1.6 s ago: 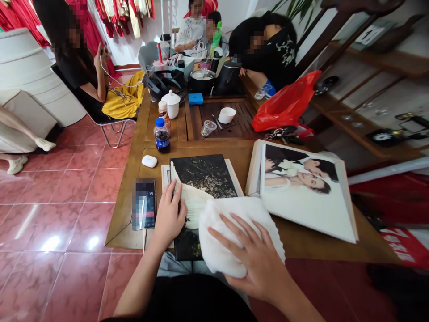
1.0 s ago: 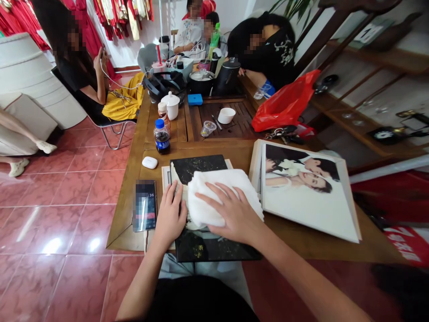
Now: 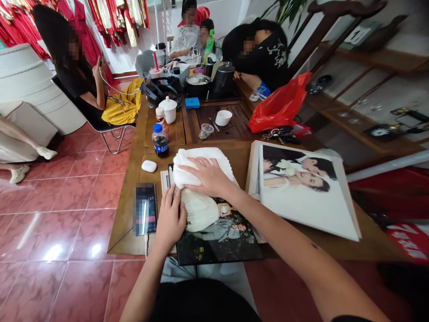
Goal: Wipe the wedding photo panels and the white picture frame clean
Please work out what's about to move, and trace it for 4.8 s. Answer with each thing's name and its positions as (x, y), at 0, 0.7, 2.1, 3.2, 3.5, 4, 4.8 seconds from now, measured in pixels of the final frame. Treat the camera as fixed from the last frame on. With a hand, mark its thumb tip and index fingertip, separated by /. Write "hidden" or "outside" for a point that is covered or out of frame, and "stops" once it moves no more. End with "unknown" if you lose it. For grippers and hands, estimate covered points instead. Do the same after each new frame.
white cleaning cloth: (204, 170) (227, 222) (217, 168) (232, 219) (239, 240) (224, 208) (208, 169)
right hand: (184, 185)/(179, 166) (210, 257)/(194, 223) (199, 181)/(194, 163) (216, 249)/(202, 219) (224, 273)/(206, 237) (208, 236)/(193, 208) (191, 183)/(186, 164)

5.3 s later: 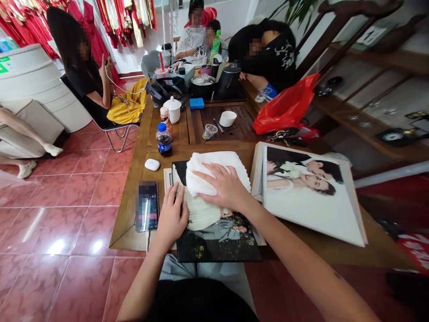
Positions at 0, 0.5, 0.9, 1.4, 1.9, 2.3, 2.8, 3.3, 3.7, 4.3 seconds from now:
white cleaning cloth: (217, 174) (235, 230) (248, 236) (229, 183) (220, 163) (216, 165) (224, 187) (241, 231) (229, 236) (216, 192)
right hand: (200, 192)/(194, 173) (219, 264)/(203, 229) (234, 264)/(219, 229) (215, 201)/(206, 180) (202, 175)/(197, 158) (199, 178)/(193, 161) (208, 210)/(199, 187) (225, 263)/(209, 228) (214, 272)/(196, 234) (200, 215)/(189, 190)

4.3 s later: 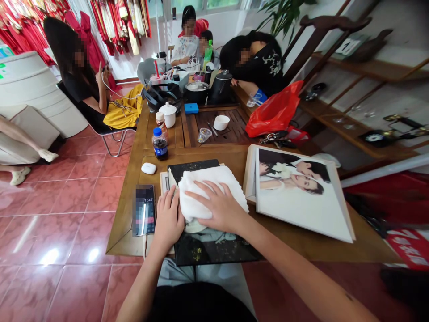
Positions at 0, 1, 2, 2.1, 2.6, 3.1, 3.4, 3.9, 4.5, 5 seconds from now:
white cleaning cloth: (212, 194) (214, 172) (237, 213) (243, 229) (221, 243) (248, 235) (232, 225) (235, 209) (215, 195) (221, 184)
right hand: (197, 217)/(186, 193) (199, 186)/(193, 168) (230, 235)/(216, 210) (236, 254)/(220, 225) (209, 277)/(189, 242) (236, 262)/(219, 230) (220, 252)/(201, 223) (223, 231)/(209, 207) (202, 216)/(190, 193) (206, 201)/(198, 181)

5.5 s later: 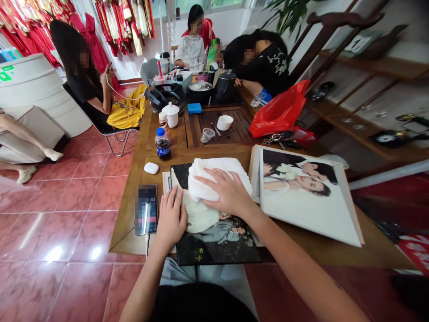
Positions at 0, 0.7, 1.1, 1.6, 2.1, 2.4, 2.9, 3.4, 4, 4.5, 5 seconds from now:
white cleaning cloth: (219, 180) (203, 175) (206, 174) (222, 180) (245, 236) (237, 240) (219, 195) (209, 171) (221, 206) (223, 243) (235, 240)
right hand: (203, 197)/(196, 178) (188, 193)/(177, 175) (193, 193)/(182, 174) (209, 199)/(199, 179) (235, 267)/(218, 232) (226, 275)/(205, 240) (205, 218)/(194, 193) (192, 186)/(186, 168) (210, 236)/(192, 210) (219, 285)/(191, 249) (226, 278)/(204, 242)

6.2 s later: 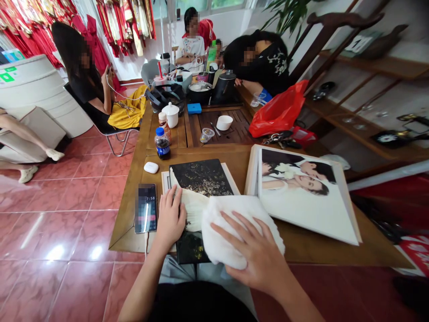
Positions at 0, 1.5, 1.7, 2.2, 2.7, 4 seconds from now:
white cleaning cloth: (241, 230) (227, 198) (219, 203) (225, 186) (223, 179) (192, 173)
right hand: (226, 258)/(209, 226) (210, 217)/(201, 196) (204, 227)/(191, 202) (208, 203)/(201, 183) (205, 194)/(200, 175) (174, 186)/(170, 169)

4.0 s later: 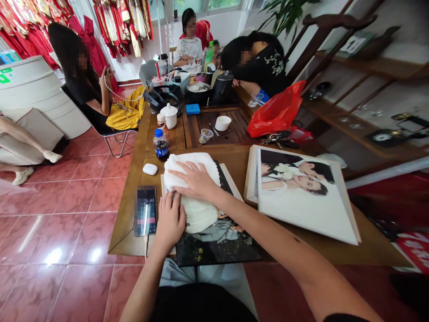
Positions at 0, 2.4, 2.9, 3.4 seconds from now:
white cleaning cloth: (192, 174) (310, 195) stops
left hand: (181, 207)/(183, 192) (216, 253)/(226, 235) (216, 253)/(225, 234) (221, 257)/(228, 237)
right hand: (174, 187)/(169, 171) (338, 307)/(319, 275) unknown

